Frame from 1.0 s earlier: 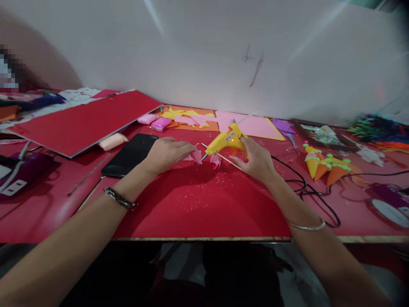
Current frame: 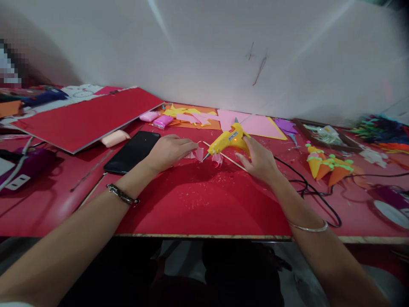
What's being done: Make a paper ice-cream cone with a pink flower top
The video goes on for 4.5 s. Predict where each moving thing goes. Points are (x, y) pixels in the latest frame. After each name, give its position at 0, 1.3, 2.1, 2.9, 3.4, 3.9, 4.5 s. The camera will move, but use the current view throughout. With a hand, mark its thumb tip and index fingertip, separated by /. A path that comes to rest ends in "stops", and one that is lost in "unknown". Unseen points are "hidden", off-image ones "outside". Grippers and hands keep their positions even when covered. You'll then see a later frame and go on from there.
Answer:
yellow hot glue gun: (229, 140) (232, 137) (232, 135) (275, 131) (285, 140) stops
pink paper petal cluster: (198, 154) (200, 154) (201, 155) (201, 153) (197, 148) (196, 145) (194, 144)
left hand: (192, 150)/(196, 148) (193, 150)/(197, 148) (195, 152)/(198, 149) (194, 151)/(197, 148) (191, 146)/(193, 144) (189, 142)/(191, 141) (188, 143)/(191, 140)
right hand: (237, 154)/(239, 137) (240, 150)/(242, 135) (241, 149)/(242, 134) (282, 141)/(284, 138) (285, 151)/(291, 147) (282, 149)/(300, 148) (224, 143)/(226, 147)

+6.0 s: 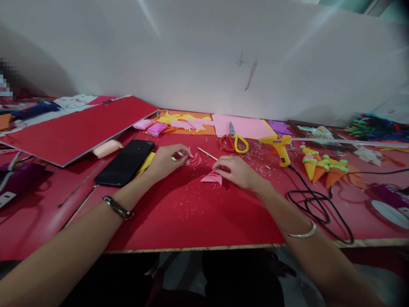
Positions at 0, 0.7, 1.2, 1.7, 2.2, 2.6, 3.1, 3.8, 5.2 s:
pink paper petal cluster: (194, 159) (193, 162) (197, 170) (201, 179) (201, 181) (201, 180) (202, 178) (207, 167) (202, 176)
pink paper petal cluster: (213, 177) (214, 166) (212, 169) (209, 173) (209, 178) (208, 178) (210, 176) (212, 166) (209, 173)
left hand: (190, 157)/(190, 157) (188, 160)/(188, 161) (191, 168)/(192, 168) (197, 174)/(198, 175) (197, 174)/(198, 175) (197, 173)/(198, 174) (198, 169)/(196, 167) (203, 174)/(203, 168) (199, 173)/(200, 172)
right hand: (217, 171)/(215, 174) (225, 163)/(225, 163) (219, 167)/(220, 165) (213, 169)/(212, 168) (211, 172)/(210, 172) (212, 173)/(209, 173) (212, 170)/(211, 171) (218, 164)/(217, 164) (215, 176)/(218, 175)

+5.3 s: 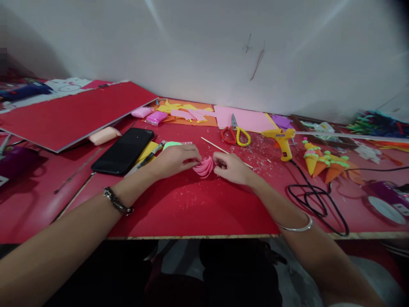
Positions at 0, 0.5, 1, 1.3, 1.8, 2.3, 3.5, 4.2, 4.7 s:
right hand: (216, 168)/(220, 168) (214, 163)/(212, 166) (214, 163)/(211, 167) (214, 164)/(210, 167) (214, 161)/(209, 162) (213, 163)/(208, 164) stops

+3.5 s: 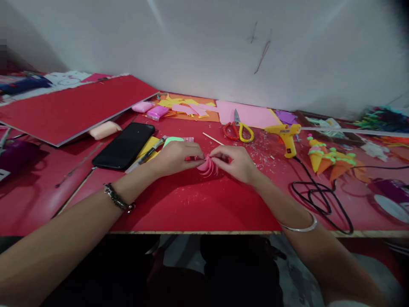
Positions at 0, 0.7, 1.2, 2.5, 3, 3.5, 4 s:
pink paper petal cluster: (205, 166) (205, 166) (205, 166) (201, 159) (200, 163) (196, 162) (196, 162)
pink paper petal cluster: (212, 167) (212, 167) (212, 167) (206, 159) (206, 164) (202, 162) (200, 162)
left hand: (203, 162)/(201, 162) (203, 160)/(201, 160) (203, 159)/(201, 160) (209, 178)/(216, 137) (213, 176)/(220, 145) (212, 169)/(209, 158) (211, 166)/(205, 161)
right hand: (214, 160)/(210, 159) (214, 159)/(212, 161) (213, 159)/(212, 161) (214, 158)/(213, 160) (212, 162)/(213, 164) (221, 159)/(219, 159) (215, 167)/(212, 163)

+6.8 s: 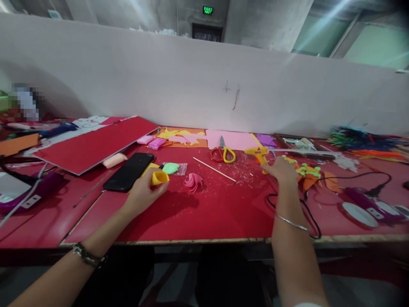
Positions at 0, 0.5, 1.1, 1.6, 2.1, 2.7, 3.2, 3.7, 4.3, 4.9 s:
yellow hot glue gun: (259, 153) (261, 150) (246, 140) (219, 150) (213, 154) (213, 153) (212, 154) (211, 154) (213, 152) (215, 152)
yellow paper cone: (160, 177) (157, 158) (171, 155) (179, 160) (177, 161) (179, 159) stops
left hand: (167, 182)/(163, 175) (171, 164)/(163, 166) (179, 163)/(174, 163) (184, 166)/(179, 170) (181, 164)/(177, 168) (185, 164)/(181, 163) (180, 162)/(178, 158) (179, 162)/(176, 161) stops
right hand: (262, 165)/(277, 161) (265, 161)/(266, 158) (237, 150)/(245, 147) (212, 164)/(222, 160) (208, 167)/(217, 158) (209, 166)/(218, 156) (209, 167)/(216, 158) (213, 168)/(215, 158) (218, 165)/(220, 160) (222, 163)/(222, 157)

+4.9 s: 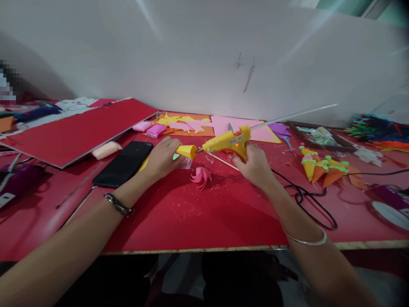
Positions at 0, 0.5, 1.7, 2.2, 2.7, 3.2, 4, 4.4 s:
left hand: (182, 155)/(179, 153) (181, 154)/(178, 152) (180, 156)/(175, 158) (182, 156)/(176, 159) (183, 158)/(180, 160) (185, 160)/(181, 164) (187, 164)/(185, 166) (185, 164)/(184, 164)
right hand: (236, 156)/(236, 148) (231, 156)/(237, 141) (234, 155)/(236, 144) (232, 155)/(235, 141) (234, 154)/(236, 142) (234, 154)/(234, 141) (225, 159)/(235, 139) (230, 158)/(234, 141)

